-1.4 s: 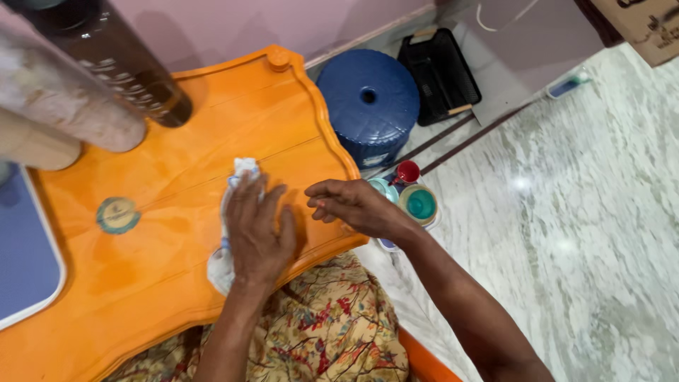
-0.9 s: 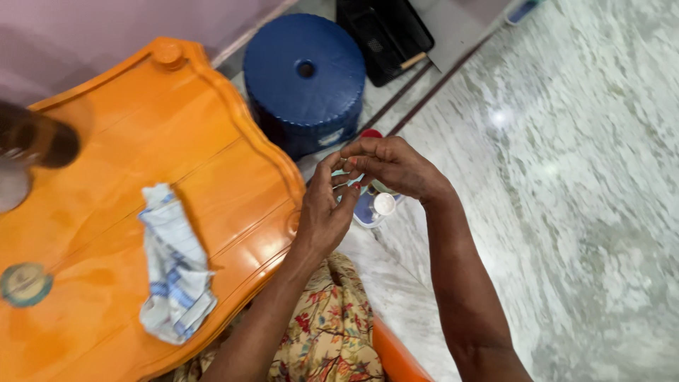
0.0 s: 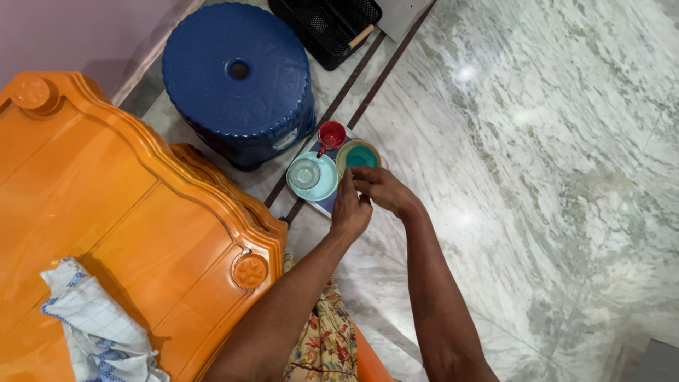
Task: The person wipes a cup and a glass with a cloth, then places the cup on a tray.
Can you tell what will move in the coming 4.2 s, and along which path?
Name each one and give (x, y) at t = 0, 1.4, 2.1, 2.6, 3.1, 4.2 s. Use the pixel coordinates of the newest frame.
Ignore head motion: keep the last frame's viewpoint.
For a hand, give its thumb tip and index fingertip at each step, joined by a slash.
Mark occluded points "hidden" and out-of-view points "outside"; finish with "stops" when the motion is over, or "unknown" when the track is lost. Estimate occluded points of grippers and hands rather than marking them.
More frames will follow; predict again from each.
white striped cup: (368, 183) (368, 183) (368, 183) (368, 183) (370, 194) (387, 184)
left hand: (367, 195)/(345, 168) (391, 176)/(388, 163) (362, 203)/(361, 190) (361, 204)/(360, 191) (363, 201)/(361, 185) (372, 186)/(366, 177)
right hand: (353, 185)/(348, 174) (376, 192)/(370, 184) (360, 205)/(362, 186) (361, 201)/(364, 186) (358, 210)/(363, 188) (379, 215)/(377, 195)

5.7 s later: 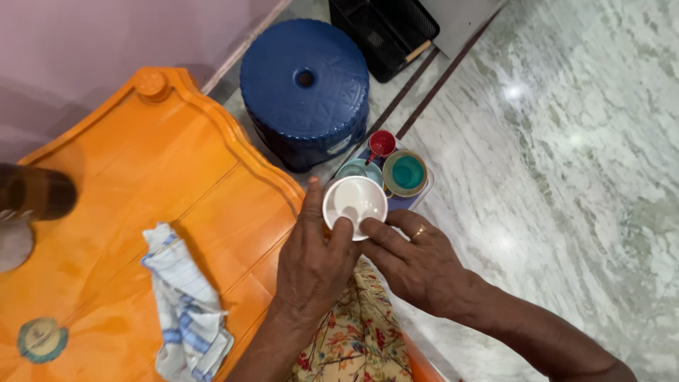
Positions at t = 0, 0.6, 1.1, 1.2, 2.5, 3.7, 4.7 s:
white striped cup: (355, 207) (253, 249) (211, 255) (210, 256) (207, 229) (183, 221) (194, 218)
white and blue checked cloth: (187, 306) (187, 306) (187, 306) (187, 306) (287, 230) (232, 229) (221, 197)
left hand: (352, 233)/(340, 216) (265, 297)/(231, 278) (233, 295)/(185, 271) (236, 294)/(178, 269) (207, 252)/(166, 234) (152, 243)/(132, 218) (150, 247)/(142, 219)
right hand: (375, 254)/(359, 241) (289, 316)/(260, 311) (245, 316)/(229, 306) (230, 328)/(224, 311) (262, 237)/(260, 194) (188, 249)/(179, 236) (194, 243)/(182, 205)

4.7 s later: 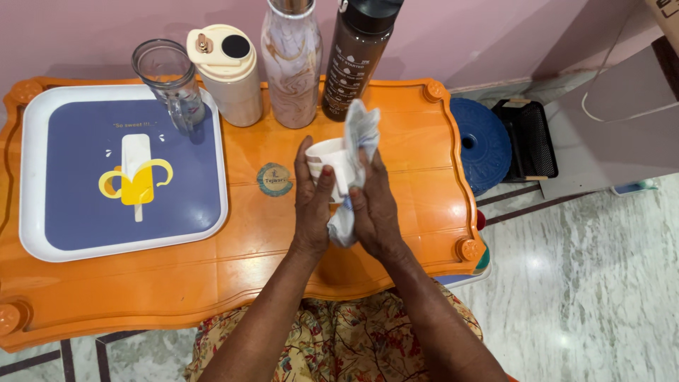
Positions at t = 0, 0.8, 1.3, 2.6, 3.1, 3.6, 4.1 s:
white striped cup: (330, 167) (338, 179) (326, 172) (311, 159) (334, 163) (311, 163) (321, 180)
white and blue checked cloth: (355, 164) (361, 185) (351, 155) (350, 168) (371, 167) (346, 169) (352, 174)
left hand: (327, 167)/(312, 140) (342, 178)/(320, 149) (332, 172)/(310, 146) (326, 170)/(288, 146) (356, 185)/(312, 150) (321, 167)/(293, 148) (323, 171)/(311, 151)
right hand: (354, 187)/(362, 152) (373, 173)/(363, 145) (358, 184)/(354, 152) (341, 190)/(347, 171) (363, 183)/(367, 175) (344, 195)/(342, 170) (354, 187)/(348, 166)

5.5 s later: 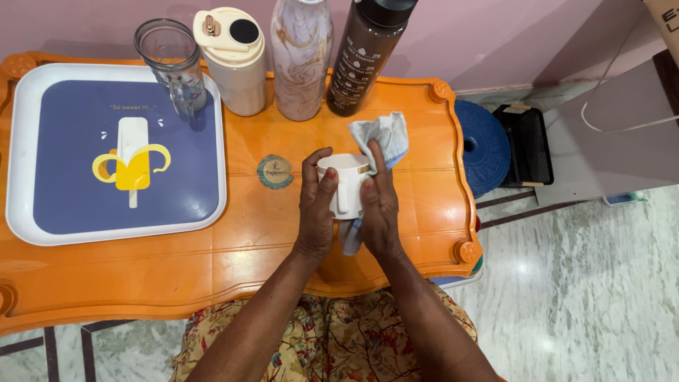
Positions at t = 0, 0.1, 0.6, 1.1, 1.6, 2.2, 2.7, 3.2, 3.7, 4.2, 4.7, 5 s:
white striped cup: (345, 185) (350, 186) (359, 178) (324, 159) (353, 183) (330, 162) (367, 183) (317, 145) (322, 155) stops
white and blue checked cloth: (379, 149) (378, 148) (389, 140) (354, 159) (369, 142) (375, 144) (393, 144) (337, 170) (372, 159) (359, 178) (347, 194) (383, 166)
left hand: (330, 171)/(331, 153) (327, 173)/(336, 155) (369, 193)/(344, 149) (335, 183)/(313, 139) (341, 190)/(337, 148) (325, 161)/(311, 136) (384, 212)/(355, 151) (311, 157)/(305, 135) (289, 155)/(318, 142) (298, 154)/(311, 143) (306, 153)/(291, 135) (324, 159)/(298, 136)
right hand: (370, 180)/(374, 145) (383, 176)/(373, 143) (393, 170)/(384, 141) (358, 200)/(349, 158) (391, 158)/(362, 138) (354, 180)/(361, 148) (391, 173)/(386, 143) (346, 189)/(334, 170) (359, 177)/(367, 159) (345, 187)/(349, 177) (338, 194)/(341, 187) (376, 185)/(379, 178)

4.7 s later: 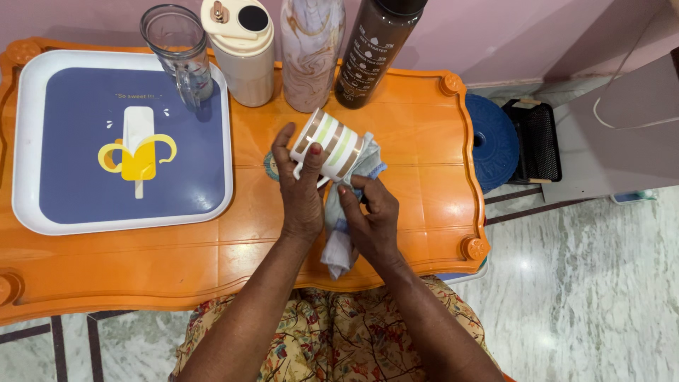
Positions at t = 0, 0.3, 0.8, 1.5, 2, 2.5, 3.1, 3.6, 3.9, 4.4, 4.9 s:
white striped cup: (328, 146) (328, 150) (336, 162) (360, 163) (324, 171) (319, 176) (332, 183) (338, 173) stops
white and blue checked cloth: (352, 191) (390, 163) (372, 146) (387, 155) (360, 168) (342, 170) (327, 233) (336, 250) (398, 211) (341, 244) (338, 243)
left hand: (312, 149)/(296, 130) (330, 154)/(303, 131) (334, 165)/(328, 144) (335, 173)/(334, 153) (283, 152)/(295, 145) (315, 151)/(305, 146) (336, 158)/(318, 136) (317, 147)/(325, 137) (320, 139)/(332, 140) stops
right hand: (343, 190)/(346, 184) (383, 182)/(385, 175) (368, 176)/(373, 147) (389, 169)/(380, 148) (360, 180)/(351, 161) (363, 196)/(353, 180) (322, 213)/(319, 203) (329, 219)/(319, 189) (344, 206)/(329, 187) (342, 215)/(334, 174) (327, 210)/(327, 189)

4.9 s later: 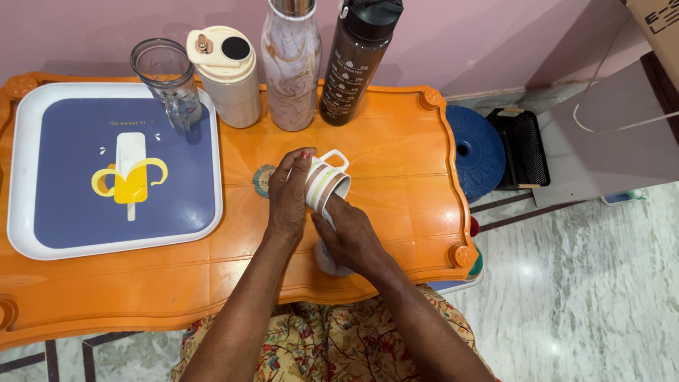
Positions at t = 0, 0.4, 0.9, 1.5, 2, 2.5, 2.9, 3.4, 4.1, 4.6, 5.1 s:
white and blue checked cloth: (330, 253) (326, 248) (343, 252) (345, 252) (333, 255) (321, 258) (323, 251) (342, 255) (337, 197) (336, 203) hidden
left hand: (303, 155)/(315, 154) (304, 161)/(310, 138) (315, 163)/(321, 146) (318, 164)/(327, 149) (306, 158)/(323, 148) (304, 166)/(321, 150) (310, 158)/(323, 148) (325, 177)/(323, 146) (296, 150)/(311, 151) (297, 152)/(313, 156) (325, 168)/(328, 166)
right hand: (318, 220)/(317, 200) (325, 211)/(321, 193) (338, 223)/(325, 196) (342, 218)/(334, 178) (336, 220)/(332, 205) (321, 223)/(316, 193) (319, 215)/(317, 190) (341, 225)/(328, 179) (348, 210)/(338, 177) (344, 211)/(334, 190) (339, 220)/(326, 211)

